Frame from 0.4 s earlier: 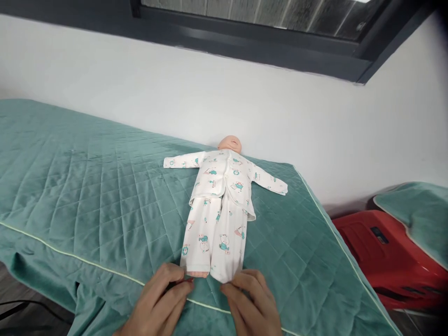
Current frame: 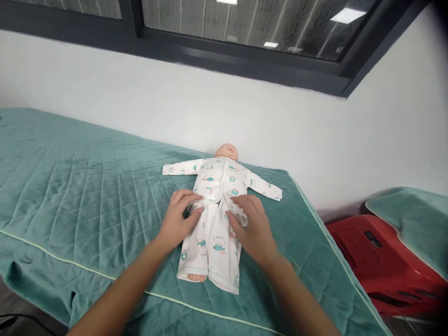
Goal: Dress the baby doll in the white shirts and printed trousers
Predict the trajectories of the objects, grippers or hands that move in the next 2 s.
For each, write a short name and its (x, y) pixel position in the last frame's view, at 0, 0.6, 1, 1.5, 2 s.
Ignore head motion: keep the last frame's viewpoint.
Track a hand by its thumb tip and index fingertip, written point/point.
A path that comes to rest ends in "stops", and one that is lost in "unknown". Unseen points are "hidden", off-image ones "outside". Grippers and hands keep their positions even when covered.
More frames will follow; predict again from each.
left hand: (200, 208)/(202, 200) (201, 204)/(205, 207) (182, 186)/(183, 179) (170, 173)/(172, 162) (161, 172)/(167, 163)
right hand: (231, 214)/(229, 202) (230, 202)/(223, 199) (259, 193)/(257, 191) (269, 192)/(276, 187) (271, 194)/(281, 189)

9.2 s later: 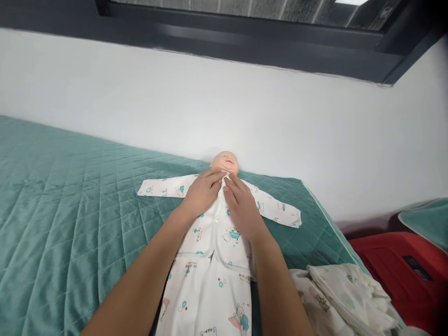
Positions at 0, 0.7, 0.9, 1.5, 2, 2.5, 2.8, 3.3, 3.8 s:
left hand: (219, 179)/(230, 174) (220, 179)/(228, 173) (220, 179)/(228, 175) (220, 179)/(229, 175) (221, 180)/(226, 173) (221, 179)/(229, 175) (223, 179)/(226, 184) (221, 192)/(227, 196) (226, 191)/(223, 198)
right hand: (226, 188)/(220, 178) (230, 186)/(224, 176) (228, 186)/(223, 175) (229, 186)/(222, 179) (224, 185)/(221, 176) (228, 184)/(220, 181) (231, 184)/(231, 178) (228, 207)/(227, 195) (228, 204)/(229, 196)

